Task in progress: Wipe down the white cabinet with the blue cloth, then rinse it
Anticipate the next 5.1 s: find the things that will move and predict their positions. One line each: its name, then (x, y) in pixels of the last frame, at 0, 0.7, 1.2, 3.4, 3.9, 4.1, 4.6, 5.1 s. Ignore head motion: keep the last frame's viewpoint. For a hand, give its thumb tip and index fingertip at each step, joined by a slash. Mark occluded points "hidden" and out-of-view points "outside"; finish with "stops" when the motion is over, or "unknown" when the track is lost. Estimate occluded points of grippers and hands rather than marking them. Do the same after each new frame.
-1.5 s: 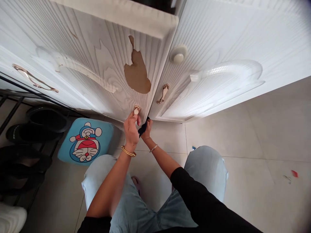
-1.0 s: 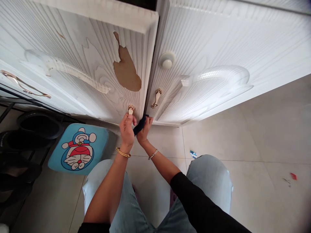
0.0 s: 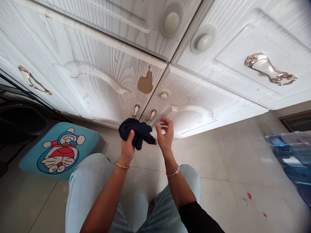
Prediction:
dark blue cloth: (136, 131) (167, 85) (142, 127) (129, 139) (122, 133) (120, 130) (125, 128) (124, 105)
white cabinet door with round knob: (197, 109) (199, 115) (195, 115) (187, 110) stops
left hand: (132, 130)/(134, 127) (176, 96)/(174, 89) (148, 123)/(151, 127) (125, 138)/(128, 136) unknown
right hand: (153, 125)/(157, 119) (151, 128)/(148, 132) (152, 133)/(151, 138) (150, 119)/(148, 123) stops

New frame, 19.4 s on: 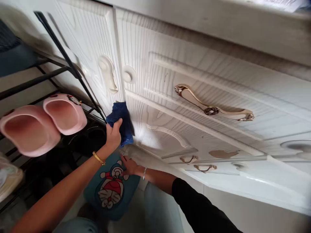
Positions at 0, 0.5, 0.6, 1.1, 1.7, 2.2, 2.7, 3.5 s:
dark blue cloth: (121, 120) (124, 118) (124, 119) (125, 118) (120, 121) (140, 96) (143, 106) (148, 107)
blue Doraemon stool: (112, 186) (112, 226) outside hidden hidden hidden hidden hidden
left hand: (119, 121)/(121, 122) (126, 122)/(130, 125) (125, 120)/(129, 123) (125, 117)/(127, 122) (123, 118)/(127, 121) (159, 115)/(156, 112) (157, 118)/(155, 118) (162, 116)/(157, 118)
right hand: (122, 179)/(121, 155) outside/(117, 214) outside (115, 211)/(117, 203) (142, 195)/(150, 172) (140, 155)/(157, 137) (150, 160)/(157, 147) (144, 174)/(150, 160)

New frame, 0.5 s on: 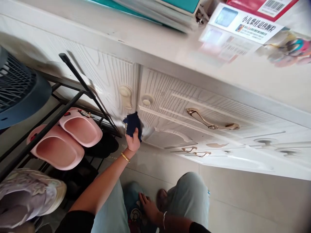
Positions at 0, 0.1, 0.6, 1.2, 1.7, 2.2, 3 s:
dark blue cloth: (133, 124) (133, 125) (134, 123) (133, 129) (151, 109) (151, 114) (157, 116)
blue Doraemon stool: (136, 207) (136, 217) hidden hidden hidden hidden hidden
left hand: (137, 128)/(138, 128) (135, 127)/(137, 127) (134, 123)/(136, 126) (136, 127)/(139, 128) (169, 125)/(164, 120) (165, 124)/(161, 122) (171, 124)/(164, 123)
right hand: (145, 217)/(135, 198) (142, 230)/(132, 215) (135, 196)/(135, 191) (165, 185)/(166, 167) (157, 157)/(168, 140) (165, 160)/(167, 147) (162, 170)/(163, 158)

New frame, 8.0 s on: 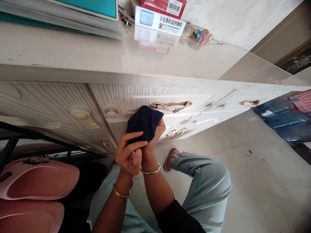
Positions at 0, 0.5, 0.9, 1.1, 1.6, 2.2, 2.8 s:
dark blue cloth: (144, 124) (142, 123) (141, 123) (141, 118) (149, 137) (206, 130) (262, 119)
white drawer with gold handle: (165, 102) (165, 102) (165, 102) (165, 102) (165, 102) (165, 102) (171, 106)
left hand: (139, 148)/(146, 142) (135, 151)/(143, 142) (137, 152)/(138, 139) (134, 139)/(126, 127) (125, 131)/(125, 125) (181, 120)/(179, 116) (183, 108)/(176, 117)

